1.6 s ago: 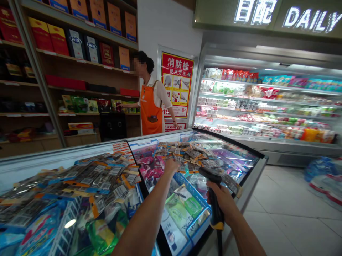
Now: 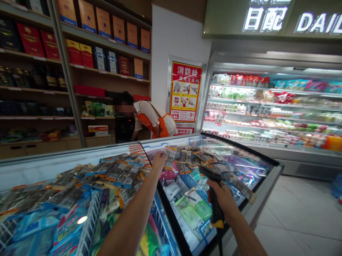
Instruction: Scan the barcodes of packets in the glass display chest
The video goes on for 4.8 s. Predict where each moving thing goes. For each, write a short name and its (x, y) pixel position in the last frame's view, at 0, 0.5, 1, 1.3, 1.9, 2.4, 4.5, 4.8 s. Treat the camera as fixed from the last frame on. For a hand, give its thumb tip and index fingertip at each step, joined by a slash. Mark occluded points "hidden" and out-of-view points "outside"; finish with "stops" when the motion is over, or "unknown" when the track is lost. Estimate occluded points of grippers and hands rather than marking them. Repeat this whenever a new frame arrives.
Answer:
black and yellow barcode scanner: (215, 195) (214, 195) (217, 195) (223, 197) (221, 198) (210, 199) (213, 191) (224, 189)
small clear packet with barcode label: (169, 157) (136, 152) hidden hidden hidden hidden hidden hidden
small clear packet with orange header: hidden hidden hidden hidden (183, 171) (178, 160) (129, 148) (121, 163)
left hand: (167, 156)/(167, 154) (135, 153)/(132, 148) (161, 157)/(160, 156) (184, 170)/(183, 168) (181, 172)/(181, 166) (176, 160)/(177, 159) (125, 153)/(125, 147) (119, 159)/(118, 156)
right hand: (206, 180)/(208, 188) (206, 179)/(209, 188) (209, 180)/(211, 189) (214, 181)/(216, 191) (212, 183)/(214, 193) (203, 183)/(204, 193) (207, 174)/(207, 181) (216, 174)/(218, 181)

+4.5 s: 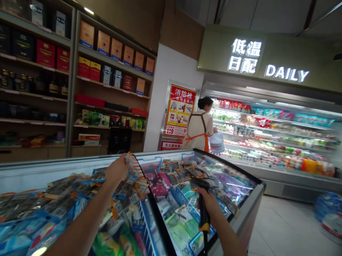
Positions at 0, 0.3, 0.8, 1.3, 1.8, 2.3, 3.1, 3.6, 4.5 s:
black and yellow barcode scanner: (203, 203) (212, 202) (204, 195) (184, 187) (179, 199) (177, 201) (178, 202) (182, 201) (182, 202)
small clear packet with orange header: (127, 159) (118, 174) hidden hidden hidden hidden hidden hidden hidden
small clear packet with barcode label: hidden hidden (174, 179) (168, 172) (163, 165) stops
left hand: (123, 164)/(123, 159) (117, 170)/(116, 166) (175, 178)/(171, 176) unknown
right hand: (197, 187)/(197, 194) (205, 187)/(207, 194) (201, 181)/(200, 188) (182, 175)/(181, 181) (176, 184)/(176, 192) (174, 186)/(173, 193) (174, 186)/(174, 194) (178, 186)/(177, 193) (178, 187)/(177, 193)

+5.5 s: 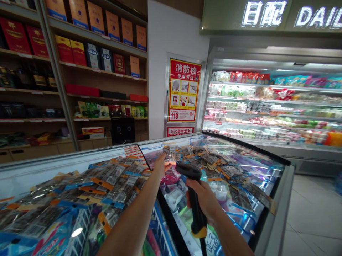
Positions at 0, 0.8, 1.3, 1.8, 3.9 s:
black and yellow barcode scanner: (194, 198) (195, 197) (199, 201) (201, 199) (254, 194)
right hand: (186, 179)/(187, 188) (187, 179)/(189, 190) (191, 180)/(190, 188) (196, 178)/(194, 187) (244, 176)/(247, 183)

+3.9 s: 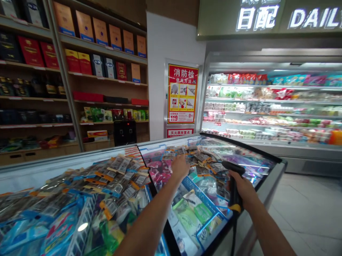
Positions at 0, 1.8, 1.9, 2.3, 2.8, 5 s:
black and yellow barcode scanner: (234, 186) (214, 192) (212, 192) (214, 193) (234, 195) (228, 194)
small clear packet with orange header: hidden (170, 151) (163, 153) (129, 162) hidden hidden
left hand: (187, 162)/(185, 157) (169, 153)/(170, 151) unknown
right hand: (226, 171)/(229, 177) (205, 176)/(208, 185) (203, 176)/(206, 184) (204, 178)/(208, 183) (224, 178)/(226, 185) (219, 177)/(219, 185)

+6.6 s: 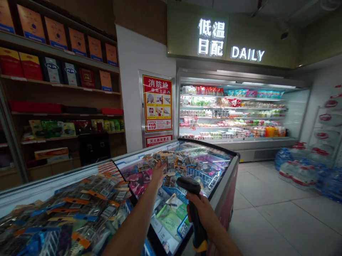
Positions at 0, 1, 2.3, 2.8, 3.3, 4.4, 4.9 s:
black and yellow barcode scanner: (194, 212) (189, 209) (205, 201) (194, 205) (185, 209) (187, 212) (189, 209)
small clear packet with blue header: hidden hidden hidden (163, 173) (160, 165) (159, 165) (157, 165)
right hand: (187, 193)/(186, 200) (182, 192)/(182, 199) (197, 187)/(199, 194) (186, 190)/(187, 197) (177, 191)/(178, 200) (178, 193)/(179, 202) (179, 192)/(182, 202)

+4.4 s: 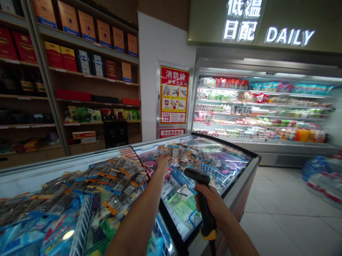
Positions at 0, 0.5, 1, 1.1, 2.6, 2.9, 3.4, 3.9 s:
black and yellow barcode scanner: (203, 203) (205, 200) (205, 196) (205, 193) (222, 192) (224, 194) (224, 197) (219, 198)
small clear packet with blue header: (174, 155) (172, 155) (152, 169) (143, 176) hidden hidden hidden hidden
small clear packet with orange header: hidden hidden hidden hidden (177, 162) (182, 169) (187, 190) (183, 179)
left hand: (171, 156)/(171, 153) (170, 155)/(169, 152) (146, 166)/(149, 165) (140, 173)/(142, 170) (177, 159)/(176, 156) (183, 167)/(183, 167) (187, 181)/(185, 173) (185, 174)/(181, 174)
right hand: (195, 183)/(194, 192) (196, 183)/(198, 192) (197, 180)/(198, 185) (196, 180)/(198, 185) (215, 177)/(216, 185) (216, 178)/(217, 185) (216, 181)/(218, 189) (211, 182)/(211, 190)

